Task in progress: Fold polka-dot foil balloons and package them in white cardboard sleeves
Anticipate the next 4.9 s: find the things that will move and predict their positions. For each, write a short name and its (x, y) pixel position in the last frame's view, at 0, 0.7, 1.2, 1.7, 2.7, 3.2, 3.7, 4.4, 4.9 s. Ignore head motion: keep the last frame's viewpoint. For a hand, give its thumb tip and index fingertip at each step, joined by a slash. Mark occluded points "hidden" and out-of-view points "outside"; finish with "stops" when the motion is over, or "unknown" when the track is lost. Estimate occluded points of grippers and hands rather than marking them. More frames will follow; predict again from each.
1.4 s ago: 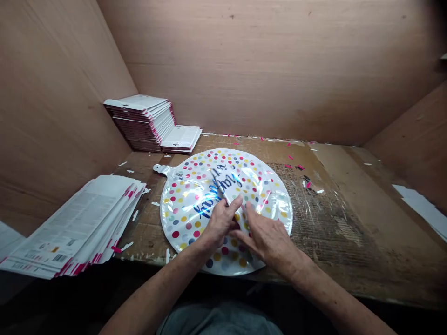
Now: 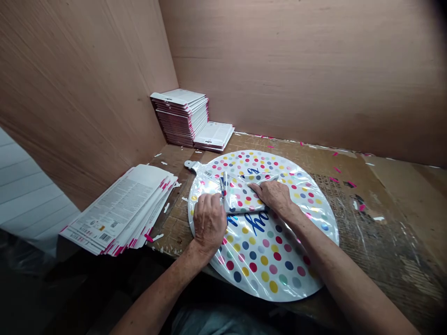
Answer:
polka-dot foil birthday balloon: (244, 194) (254, 206) (255, 198) (256, 191) (273, 231) (292, 253) (279, 254) (272, 253) (264, 238)
white cardboard sleeve: (116, 206) (116, 206) (116, 206) (116, 206) (119, 208) (218, 199) (227, 198) (239, 195) (249, 186)
left hand: (224, 204)/(225, 192) (227, 208)/(249, 207) (237, 199)/(236, 201) (253, 192)/(247, 174) (146, 197)/(142, 203) (204, 211)/(212, 211) (236, 222)/(241, 208) (235, 218)/(235, 220) (243, 207)/(242, 210)
right hand: (251, 183)/(262, 193) (261, 231)/(247, 224) (274, 198)/(269, 203) (273, 186)/(275, 187) (272, 207)/(280, 217) (283, 223)/(286, 230) (264, 227)/(273, 235) (262, 225)/(263, 221) (263, 213)/(268, 216)

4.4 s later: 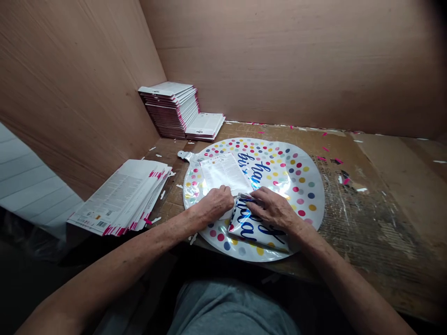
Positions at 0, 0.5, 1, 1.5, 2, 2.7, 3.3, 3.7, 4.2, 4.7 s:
polka-dot foil birthday balloon: (258, 226) (252, 215) (247, 202) (240, 205) hidden hidden hidden hidden hidden hidden
white cardboard sleeve: (225, 177) (230, 166) (230, 156) (230, 165) (241, 175) (259, 197) (254, 201) (257, 205) (264, 218) (263, 207)
left hand: (224, 199)/(225, 202) (229, 188)/(229, 191) (239, 188)/(221, 172) (208, 170)/(245, 170) (225, 180)/(248, 177) (258, 202)/(265, 191) (250, 206)/(257, 195) (253, 211)/(262, 200) (256, 288)/(257, 251) (254, 243)/(252, 240)
right hand: (248, 203)/(251, 200) (250, 192)/(255, 195) (255, 178)/(255, 183) (252, 221)/(237, 203) (230, 206)/(225, 192) (286, 204)/(278, 198) (259, 220)/(255, 219) (274, 251)/(284, 255) (277, 270)/(270, 255) (275, 241)/(276, 246)

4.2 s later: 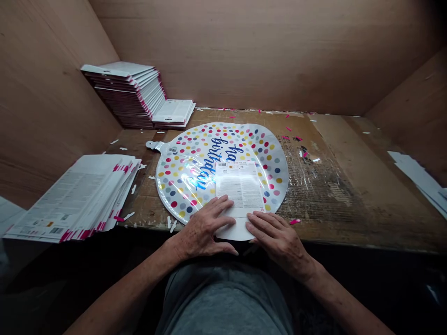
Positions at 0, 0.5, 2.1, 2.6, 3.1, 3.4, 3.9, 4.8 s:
white cardboard sleeve: (239, 195) (238, 187) (218, 175) (210, 168) (175, 120) (173, 110) stops
polka-dot foil birthday balloon: (222, 175) (222, 175) (222, 175) (222, 175) (222, 175) (222, 175) (225, 181) (228, 182)
left hand: (236, 257)/(235, 226) (232, 220)/(230, 218) (217, 189)/(211, 187) (192, 170)/(193, 177) (166, 118)/(163, 125) (172, 148)/(164, 143) (188, 191)/(184, 177) (172, 180)/(174, 178)
right hand: (253, 238)/(246, 227) (250, 214)/(251, 218) (220, 200)/(222, 196) (203, 189)/(208, 197) (210, 207)/(202, 203) (203, 174)/(214, 186) (155, 165)/(156, 164) (170, 155)/(174, 163)

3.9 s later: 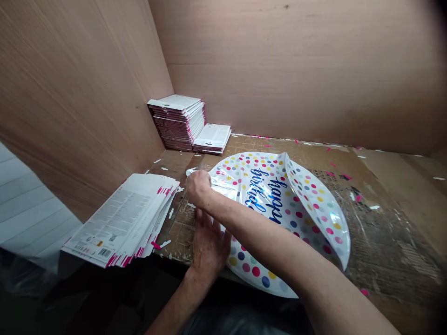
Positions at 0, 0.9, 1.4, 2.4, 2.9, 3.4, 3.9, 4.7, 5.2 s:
polka-dot foil birthday balloon: (269, 219) (275, 221) (274, 215) (288, 224) (310, 216) (281, 222) (281, 176) (271, 179) (288, 186)
left hand: (229, 224)/(226, 207) (217, 212)/(217, 209) (247, 187)/(241, 182) (292, 266)/(270, 229) (302, 236)/(278, 239) (273, 224)/(266, 204) unknown
right hand: (195, 188)/(195, 187) (210, 180)/(213, 188) (280, 180)/(288, 187) (253, 159)/(252, 151) (305, 312)/(286, 291) (328, 256)/(309, 234) (298, 173)/(304, 179) (292, 181)/(302, 192) (302, 209)/(295, 208)

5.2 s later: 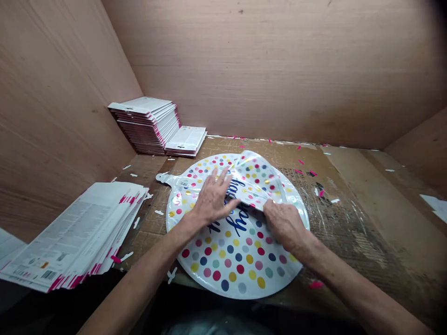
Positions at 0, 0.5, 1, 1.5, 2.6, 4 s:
polka-dot foil birthday balloon: (255, 186) (221, 223) (210, 205) (211, 204) (218, 194) hidden
white cardboard sleeve: (71, 231) (71, 231) (71, 231) (71, 231) (71, 231) (188, 196)
left hand: (237, 201)/(232, 180) (204, 231)/(213, 226) (189, 219)/(193, 197) (190, 213)/(206, 205) (213, 199)/(201, 183) (167, 214)/(173, 211)
right hand: (266, 208)/(262, 207) (245, 228)/(232, 218) (221, 196)/(233, 204) (211, 225)/(204, 223) (224, 183)/(231, 181) unknown

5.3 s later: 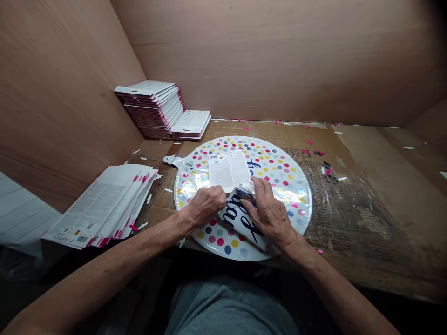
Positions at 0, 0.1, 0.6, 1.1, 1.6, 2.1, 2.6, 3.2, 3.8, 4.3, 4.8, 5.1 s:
polka-dot foil birthday balloon: (244, 219) (244, 220) (244, 209) (244, 208) (242, 206) (245, 211) hidden hidden hidden hidden hidden hidden
white cardboard sleeve: (229, 172) (229, 171) (230, 160) (228, 155) (224, 164) (218, 163) (235, 178) (254, 213) (254, 214) (257, 213) (249, 206) (258, 215)
left hand: (217, 196)/(218, 201) (218, 195)/(219, 199) (221, 185)/(223, 190) (234, 189)/(222, 175) (229, 186)/(222, 181) (195, 179)/(232, 173) (222, 177)/(246, 182) (262, 212)/(266, 202) (258, 216)/(265, 202) (259, 244)/(255, 236) (248, 228)/(241, 223) (252, 236)/(246, 226)
right hand: (246, 200)/(247, 184) (246, 198)/(250, 186) (248, 186)/(255, 195) (250, 185)/(256, 191) (247, 183)/(251, 186) (253, 227)/(241, 207) unknown

